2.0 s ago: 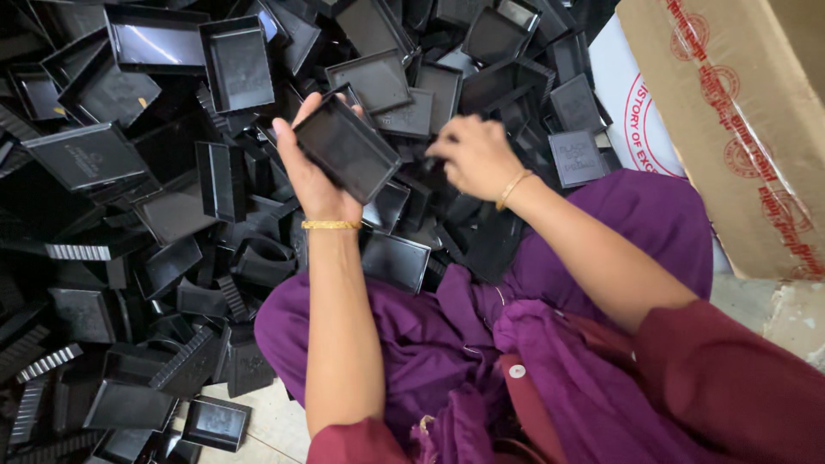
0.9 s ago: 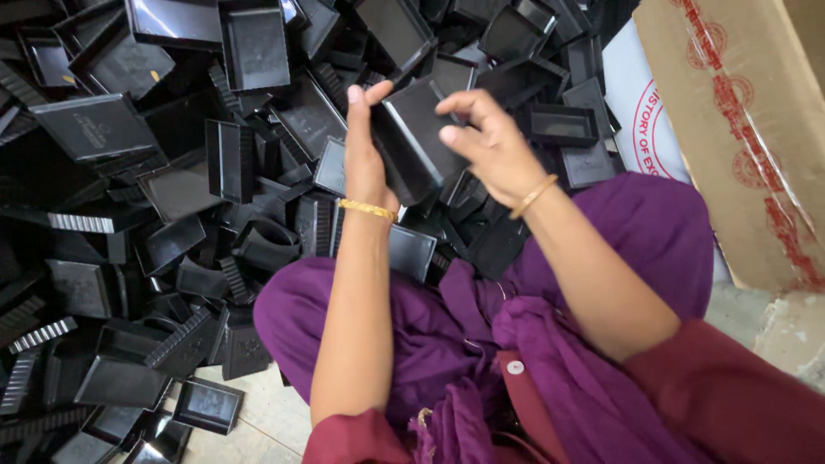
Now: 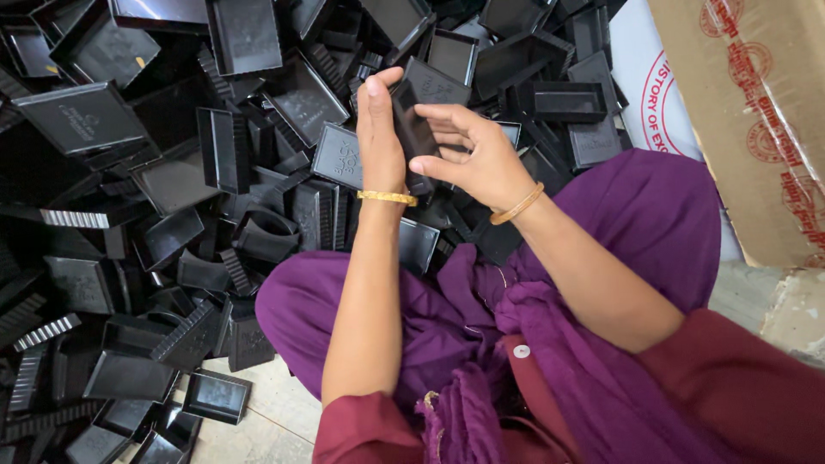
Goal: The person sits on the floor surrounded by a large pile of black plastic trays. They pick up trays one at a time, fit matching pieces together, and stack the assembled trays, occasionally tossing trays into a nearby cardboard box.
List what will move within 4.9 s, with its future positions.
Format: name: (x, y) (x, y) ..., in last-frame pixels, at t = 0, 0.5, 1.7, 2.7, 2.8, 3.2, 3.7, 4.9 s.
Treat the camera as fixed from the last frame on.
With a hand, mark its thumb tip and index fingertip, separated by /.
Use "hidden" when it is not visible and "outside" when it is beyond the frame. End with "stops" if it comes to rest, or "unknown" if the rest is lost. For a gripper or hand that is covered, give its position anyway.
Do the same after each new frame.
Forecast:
black plastic tray: (405, 139) (413, 156) hidden hidden hidden hidden hidden hidden
black plastic lid: (416, 129) (416, 160) hidden hidden hidden hidden hidden hidden
black plastic tray: hidden hidden (366, 124) (393, 146) (397, 140) (424, 161) (785, 3) hidden
black plastic lid: hidden hidden (544, 51) (429, 116) (432, 105) (426, 166) (785, 3) hidden
black plastic tray: hidden hidden hidden hidden hidden hidden (405, 185) (438, 139)
left hand: (368, 85)/(399, 72) (369, 81)/(366, 117) (323, 91)/(323, 107) (352, 92)/(388, 81) (350, 95)/(387, 81) (377, 96)/(400, 117) (404, 163)/(413, 149) (404, 96)/(443, 88)
right hand: (422, 168)/(423, 110) (440, 180)/(446, 157) (529, 72)/(551, 59) (427, 160)/(451, 120) (437, 156)/(454, 99) (441, 162)/(424, 169) (786, 33)/(722, 23) (465, 173)/(479, 103)

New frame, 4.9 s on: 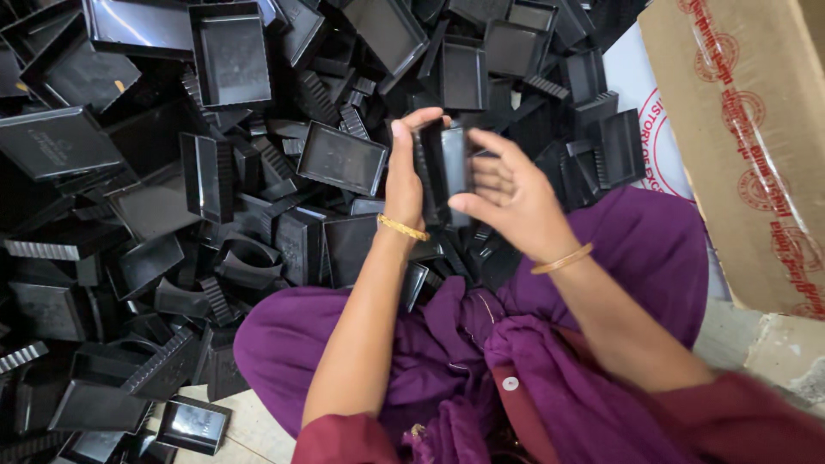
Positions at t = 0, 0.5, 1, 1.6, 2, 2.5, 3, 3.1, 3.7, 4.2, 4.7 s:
black plastic tray: (429, 170) (446, 182) (623, 86) hidden hidden hidden hidden hidden hidden hidden hidden
black plastic lid: (456, 174) (451, 184) (623, 86) hidden hidden hidden hidden hidden hidden hidden hidden
black plastic tray: (342, 159) (342, 159) (327, 154) (348, 138) (424, 161) (435, 160) (433, 183) (424, 176) (427, 176) (441, 209) (756, 96)
black plastic lid: (464, 75) (464, 75) (464, 75) (465, 54) (486, 114) (458, 158) (444, 184) (441, 177) (468, 162) (445, 213) (757, 97)
left hand: (395, 127)/(435, 118) (416, 129)/(437, 132) (396, 135)/(400, 124) (334, 127)/(322, 88) (383, 113)/(412, 101) (391, 122)/(433, 110) (404, 128)/(439, 121) (394, 129)/(434, 116) (383, 124)/(431, 103) (405, 135)/(428, 154) (443, 197)/(448, 169)
right hand: (456, 207)/(472, 136) (459, 200)/(450, 171) (649, 121)/(631, 117) (425, 105)/(433, 34) (491, 158)/(505, 123) (433, 205)/(469, 125) (435, 211)/(460, 146) (430, 209)/(467, 141) (443, 200)/(491, 129) (442, 221)/(434, 184) (750, 132)/(724, 108)

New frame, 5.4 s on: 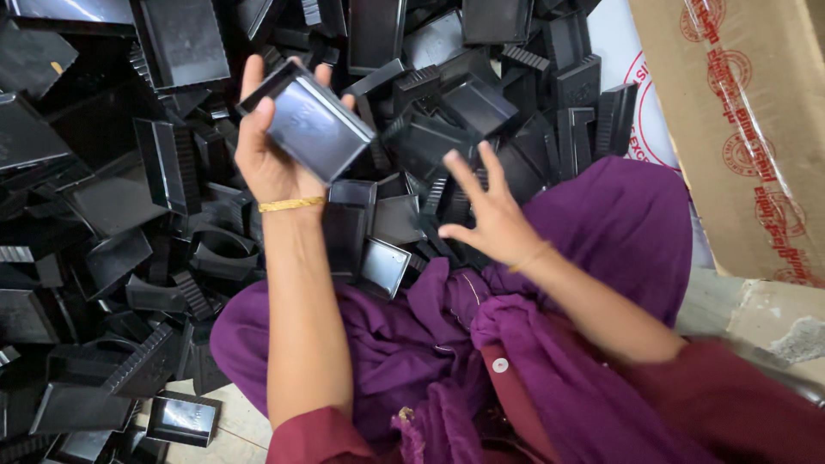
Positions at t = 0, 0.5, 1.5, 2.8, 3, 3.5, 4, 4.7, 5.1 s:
black plastic tray: (307, 122) (303, 128) (418, 157) hidden hidden hidden hidden hidden hidden
black plastic lid: hidden (500, 119) (435, 148) hidden hidden hidden hidden hidden hidden
black plastic tray: hidden hidden hidden (414, 162) (405, 158) (405, 182) (416, 171) (422, 185) hidden
black plastic lid: hidden hidden hidden hidden (452, 194) (432, 167) (434, 167) (425, 190) hidden
left hand: (266, 109)/(257, 60) (215, 101)/(261, 61) (385, 106)/(426, 106) (404, 179)/(404, 169) (382, 140)/(373, 121) (384, 132)/(399, 110) (368, 119)/(418, 108) (379, 109)/(386, 143) (426, 127)/(394, 112)
right hand: (443, 236)/(457, 155) (515, 149)/(528, 119) (440, 185)/(444, 122) (480, 182)/(485, 153) (448, 204)/(448, 159) (428, 191)/(457, 124) (432, 187)/(446, 125) (429, 223)/(432, 212) (807, 86)/(752, 66)

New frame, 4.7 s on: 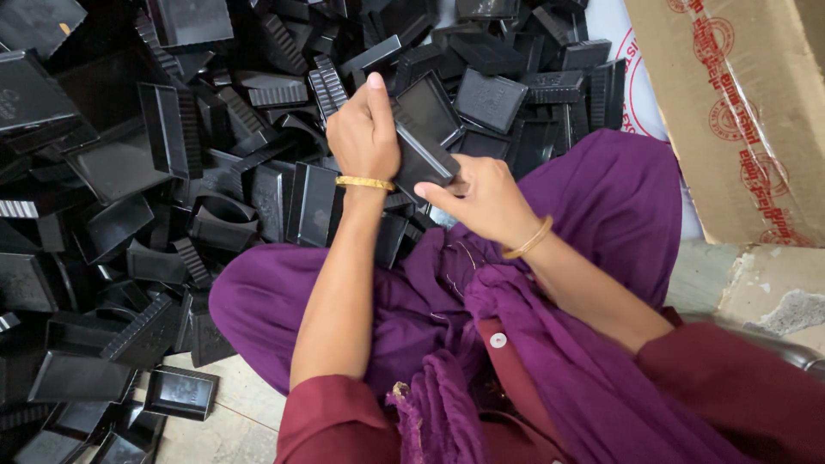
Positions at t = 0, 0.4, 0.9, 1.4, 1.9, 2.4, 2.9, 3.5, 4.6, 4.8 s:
black plastic tray: (428, 110) (430, 113) (343, 58) (401, 108) (439, 143) (550, 43) hidden hidden hidden hidden
black plastic lid: hidden hidden (422, 124) (520, 103) (445, 146) (550, 43) hidden hidden hidden hidden
black plastic tray: hidden hidden hidden hidden hidden (378, 70) (416, 61) (428, 125) hidden hidden
black plastic lid: hidden hidden hidden hidden hidden hidden (549, 77) (444, 121) hidden hidden
left hand: (377, 76)/(384, 114) (424, 107)/(392, 93) (330, 76)/(314, 44) (347, 56)/(385, 51) (409, 83)/(440, 94) (413, 71)/(408, 66) (386, 67)/(383, 39) (392, 77)/(427, 62) (437, 68)/(420, 37) (415, 68)/(412, 31)
right hand: (426, 192)/(429, 183) (788, 46)/(735, 30) (408, 167)/(441, 122) (499, 141)/(535, 93) (458, 170)/(452, 135) (583, 110)/(591, 107) (543, 119)/(563, 67) (442, 165)/(453, 102) (507, 127)/(509, 104) (495, 145)/(498, 133)

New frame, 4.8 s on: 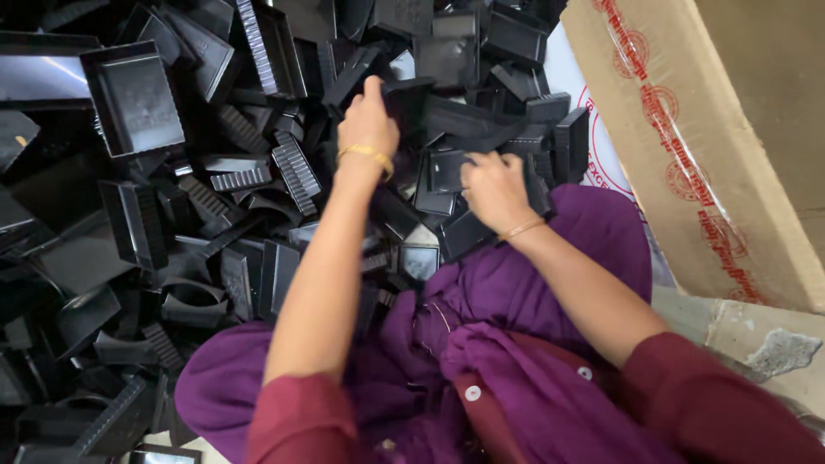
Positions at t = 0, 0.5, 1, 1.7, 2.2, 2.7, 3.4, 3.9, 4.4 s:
black plastic tray: (402, 110) (414, 209) (402, 192) (416, 202) hidden hidden hidden hidden hidden
black plastic lid: (454, 171) (449, 186) (413, 185) (419, 207) hidden hidden hidden hidden hidden
black plastic tray: hidden hidden hidden hidden (243, 165) (254, 190) (349, 190) (361, 208) (631, 81)
black plastic lid: hidden hidden hidden hidden (407, 184) (405, 179) (367, 173) (371, 201) (635, 72)
left hand: (383, 121)/(377, 87) (399, 163)/(414, 154) (351, 148)/(394, 136) (384, 144)/(380, 170) (280, 183)/(280, 180) (208, 169)/(192, 134) (294, 155)/(342, 138) (311, 157)/(344, 169) (379, 200)/(361, 188)
right hand: (468, 190)/(469, 179) (467, 197)/(472, 165) (406, 228)/(428, 165) (431, 220)/(422, 204) (682, 87)/(648, 67) (363, 219)/(363, 193) (378, 229)/(389, 164) (394, 240)/(373, 224) (609, 129)/(580, 121)

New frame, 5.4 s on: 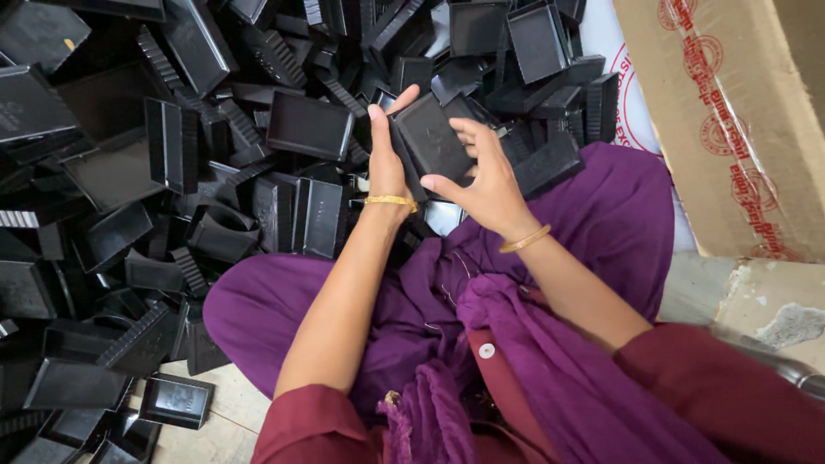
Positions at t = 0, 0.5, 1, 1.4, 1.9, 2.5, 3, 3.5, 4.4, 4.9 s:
black plastic tray: (410, 155) (425, 156) (653, 40) hidden hidden hidden hidden hidden hidden hidden
black plastic lid: (432, 139) (430, 159) (653, 40) hidden hidden hidden hidden hidden hidden hidden
black plastic tray: hidden (459, 123) (465, 122) (441, 122) (417, 147) (429, 155) (431, 151) (437, 172) hidden hidden
black plastic lid: hidden hidden hidden (498, 151) (489, 136) (458, 146) (443, 151) (440, 177) hidden hidden
black plastic tray: hidden hidden hidden hidden hidden hidden hidden hidden (411, 103) (395, 125)
black plastic lid: hidden hidden hidden hidden hidden hidden hidden hidden (460, 83) (441, 133)
left hand: (372, 107)/(415, 87) (388, 101)/(416, 103) (452, 129)/(442, 119) (405, 110)/(415, 128) (427, 165)/(416, 107) (399, 109)/(437, 101) (402, 112)/(439, 100) (393, 100)/(407, 123) (403, 102)/(377, 66) (364, 93)/(398, 84)
right hand: (432, 176)/(454, 122) (444, 174)/(429, 162) (695, 67)/(634, 51) (486, 159)/(485, 140) (542, 118)/(530, 110) (448, 177)/(464, 118) (431, 189)/(452, 130) (444, 200)/(460, 193) (470, 115)/(446, 68) (439, 174)/(463, 138)

